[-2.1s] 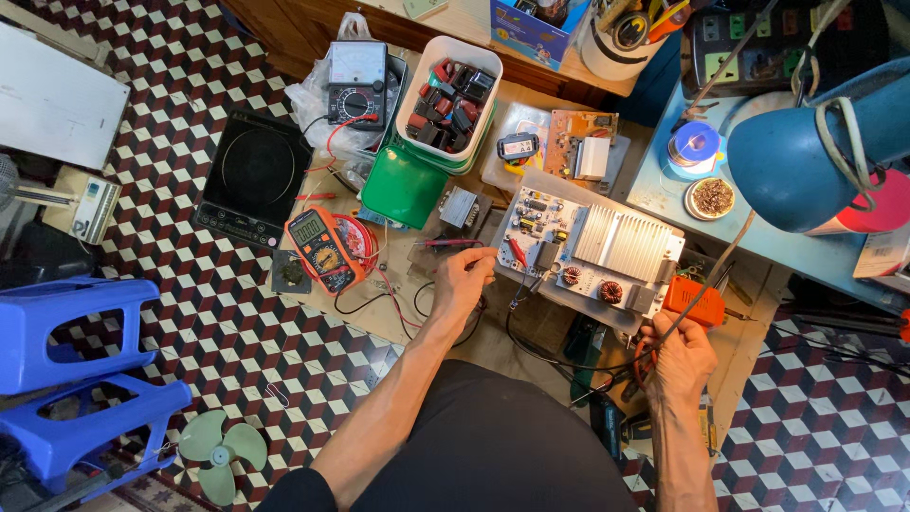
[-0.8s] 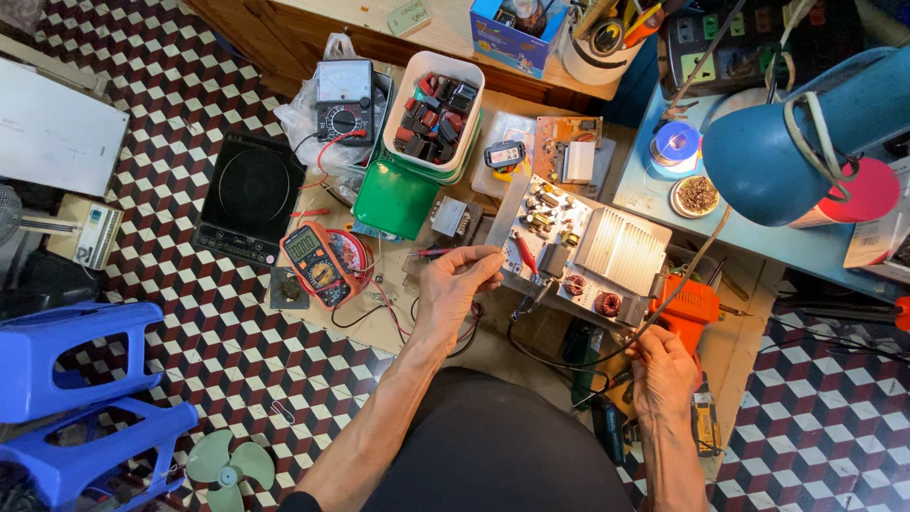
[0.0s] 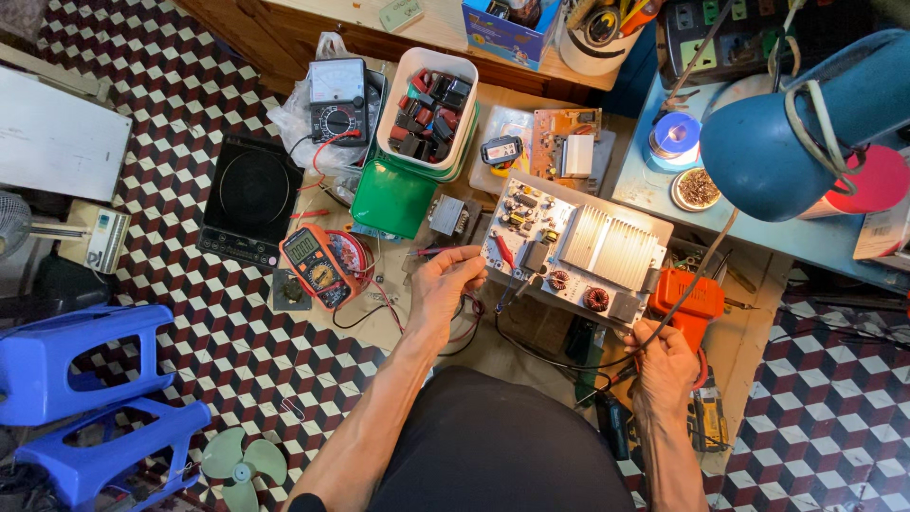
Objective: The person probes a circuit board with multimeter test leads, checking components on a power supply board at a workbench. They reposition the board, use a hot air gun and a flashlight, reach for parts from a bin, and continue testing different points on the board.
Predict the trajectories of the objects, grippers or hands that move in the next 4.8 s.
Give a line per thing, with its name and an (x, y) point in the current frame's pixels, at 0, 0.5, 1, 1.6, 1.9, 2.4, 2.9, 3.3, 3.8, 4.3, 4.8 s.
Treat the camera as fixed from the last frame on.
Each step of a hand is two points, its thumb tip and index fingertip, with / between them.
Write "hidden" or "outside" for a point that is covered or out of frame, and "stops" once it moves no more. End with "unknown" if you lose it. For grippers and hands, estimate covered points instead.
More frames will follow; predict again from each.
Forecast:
power supply circuit board with heatsink: (574, 255) (566, 250) (555, 252) (559, 250) (558, 251) (547, 271) (569, 265) stops
left hand: (479, 261)/(478, 251) (470, 258)/(470, 246) (459, 264)/(460, 251) (460, 265)/(459, 253) (460, 262)/(458, 251) (442, 282)/(445, 273) (457, 258)/(451, 250) (420, 268)/(414, 271) (399, 273)/(417, 275) (421, 269)/(426, 274) (507, 164)/(508, 132)
right hand: (641, 326)/(641, 323) (627, 333)/(623, 330) (611, 335)/(608, 330) (608, 334)/(603, 329) (610, 335)/(604, 331) (615, 346)/(609, 341) (746, 326)/(730, 317) outside (693, 392)/(691, 386) (686, 355)/(694, 354) (699, 424)/(715, 424)

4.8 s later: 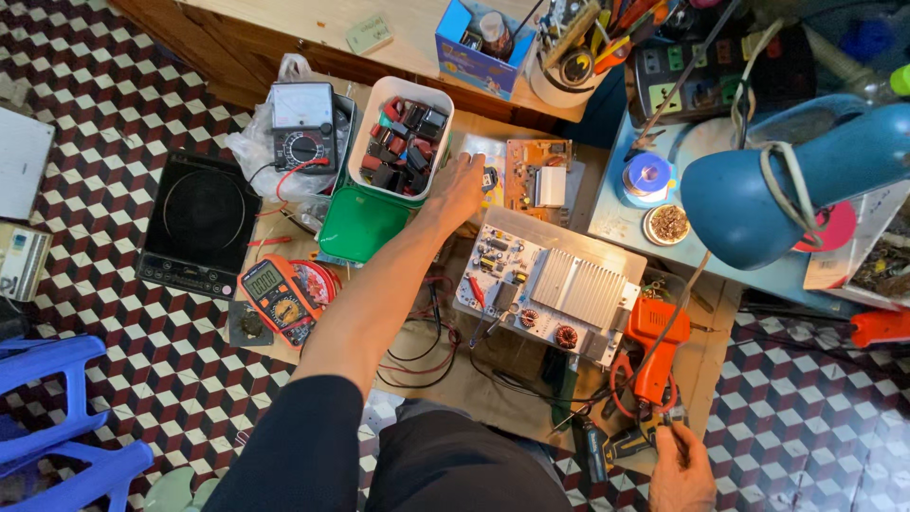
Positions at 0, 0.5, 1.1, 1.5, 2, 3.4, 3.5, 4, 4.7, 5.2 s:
black flashlight with white label: (486, 179) (470, 183) (444, 252) (447, 266) (530, 318) (552, 294) (552, 293) (546, 295) (540, 300) (529, 305)
left hand: (478, 191)/(479, 159) (488, 200)/(466, 169) (461, 264)/(448, 226) (470, 286)/(449, 231) (528, 377)/(510, 293) (421, 297)/(417, 259) (420, 296)/(416, 258) (422, 294)/(418, 258) (513, 245)/(530, 219) (492, 240)/(523, 236)
right hand: (662, 434)/(675, 432) (633, 451)/(646, 444) (585, 433)/(596, 423) (545, 433)/(553, 418) (525, 352)/(549, 317) (534, 303)/(569, 280) (533, 302)/(567, 281) (523, 307)/(563, 279) (518, 312)/(557, 282) (508, 321)/(545, 287)

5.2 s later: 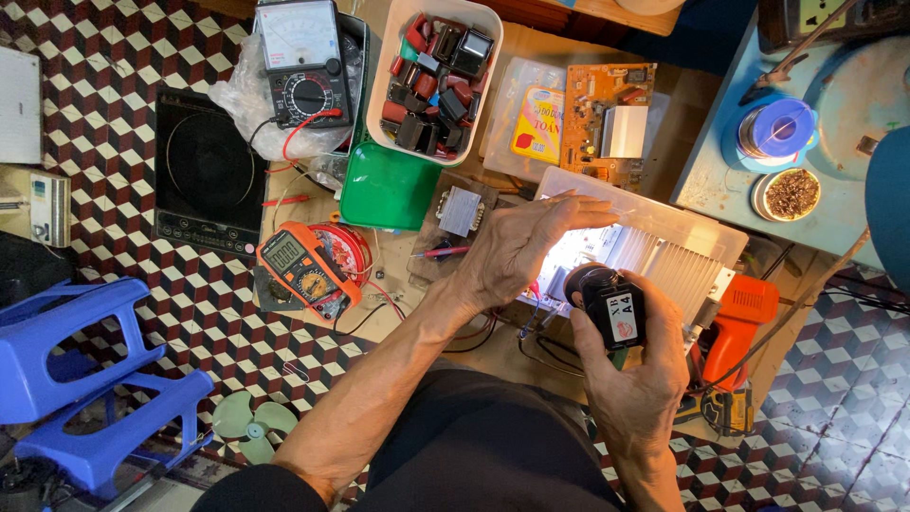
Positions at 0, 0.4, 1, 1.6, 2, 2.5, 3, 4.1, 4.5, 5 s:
black flashlight with white label: (609, 303) (610, 309) (610, 311) (595, 319) (602, 319) (592, 321) (592, 318) (587, 342) (494, 348) (418, 302)
left hand: (566, 221)/(602, 209) (557, 230)/(596, 217) (557, 235)/(592, 216) (563, 245)/(587, 217) (554, 241)/(590, 225) (558, 251)/(579, 220) (544, 237)/(582, 226) (418, 264)/(472, 263) (442, 327)/(491, 329) (405, 289)/(423, 297)
right hand: (577, 315)/(628, 277) (579, 320)/(632, 282) (580, 324)/(633, 284) (565, 332)/(619, 289) (571, 330)/(627, 290) (559, 336)/(615, 292) (559, 333)/(614, 289) (560, 352)/(613, 313) (486, 378)/(508, 324) (440, 371)/(432, 315)

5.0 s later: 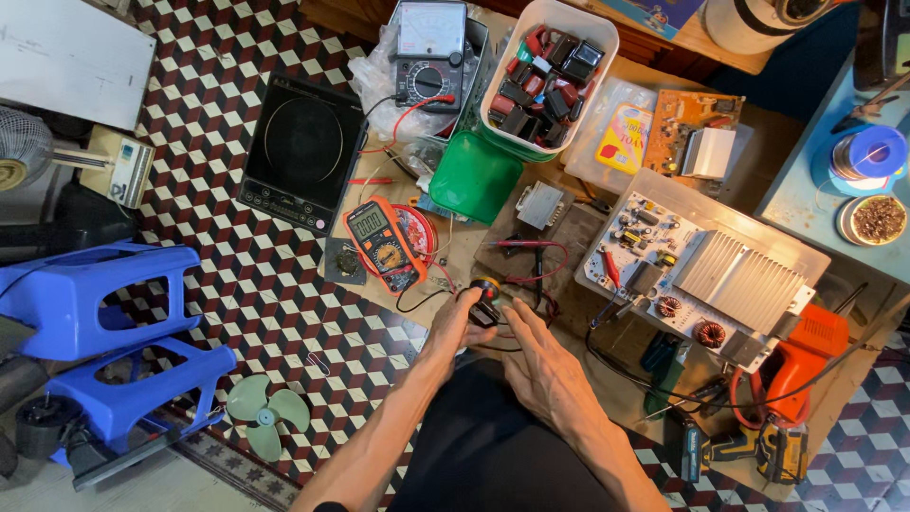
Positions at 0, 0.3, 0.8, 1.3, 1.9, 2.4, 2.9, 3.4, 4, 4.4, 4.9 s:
black flashlight with white label: (485, 302) (472, 255) (513, 274) (533, 265) stops
left hand: (478, 286)/(488, 299) (488, 264)/(466, 251) (526, 286)/(504, 262) (539, 294)/(514, 250) (604, 218)/(595, 191) outside outside outside (877, 25)/(899, 8) (684, 167)/(696, 145) (834, 122)/(865, 86)
right hand: (509, 365)/(510, 309) (545, 365)/(557, 317) (556, 375)/(574, 328) (626, 400)/(649, 369) outside outside outside (821, 376)/(805, 364) (795, 354)/(809, 341) (777, 345)/(795, 348) (828, 328)/(840, 335)

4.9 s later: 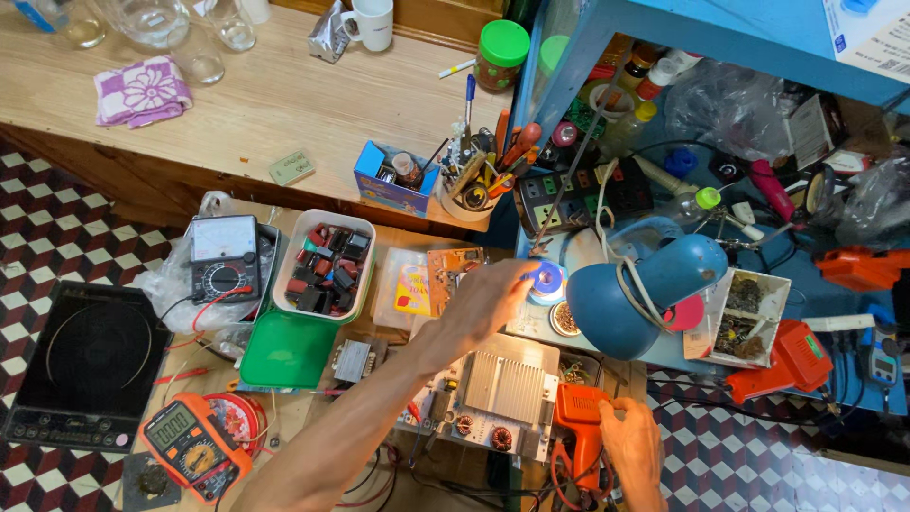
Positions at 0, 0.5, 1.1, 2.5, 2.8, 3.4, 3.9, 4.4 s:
power supply circuit board with heatsink: (478, 400) (478, 400) (478, 400) (507, 387) (504, 386) (516, 380) (543, 360) (538, 347)
left hand: (529, 283)/(536, 262) (576, 231)/(584, 227) (411, 321)/(410, 304) (420, 374)/(432, 352) (420, 366)/(436, 348) (429, 363)/(442, 346) (447, 344)/(455, 316) (459, 329)/(473, 293)
right hand: (603, 400)/(615, 403) (610, 435)/(619, 434) (583, 446)/(586, 439) (592, 403)/(577, 404) (594, 402)/(578, 404) (605, 400)/(591, 401) (630, 388)/(618, 379) (615, 393)/(597, 380)

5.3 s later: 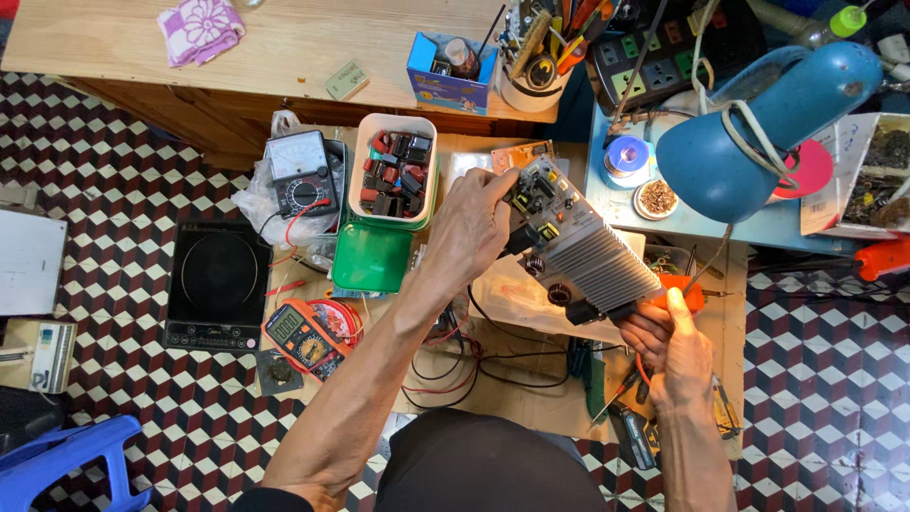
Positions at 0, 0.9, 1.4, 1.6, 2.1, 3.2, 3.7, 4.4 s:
power supply circuit board with heatsink: (580, 242) (586, 261) (566, 282) (569, 287) (572, 293) (569, 297) (575, 291) (580, 287)
left hand: (501, 201)/(515, 168) (504, 223)/(499, 194) (480, 283)/(473, 250) (480, 299)/(476, 265) (479, 308)/(481, 275) (473, 318)/(473, 290) (485, 313)/(481, 287) (437, 340)/(427, 304)
right hand: (678, 294)/(639, 308) (690, 301)/(665, 300) (663, 342)/(654, 310) (662, 352)/(657, 316) (651, 363)/(654, 328) (652, 355)/(650, 321) (661, 347)/(659, 315) (688, 367)/(696, 342)

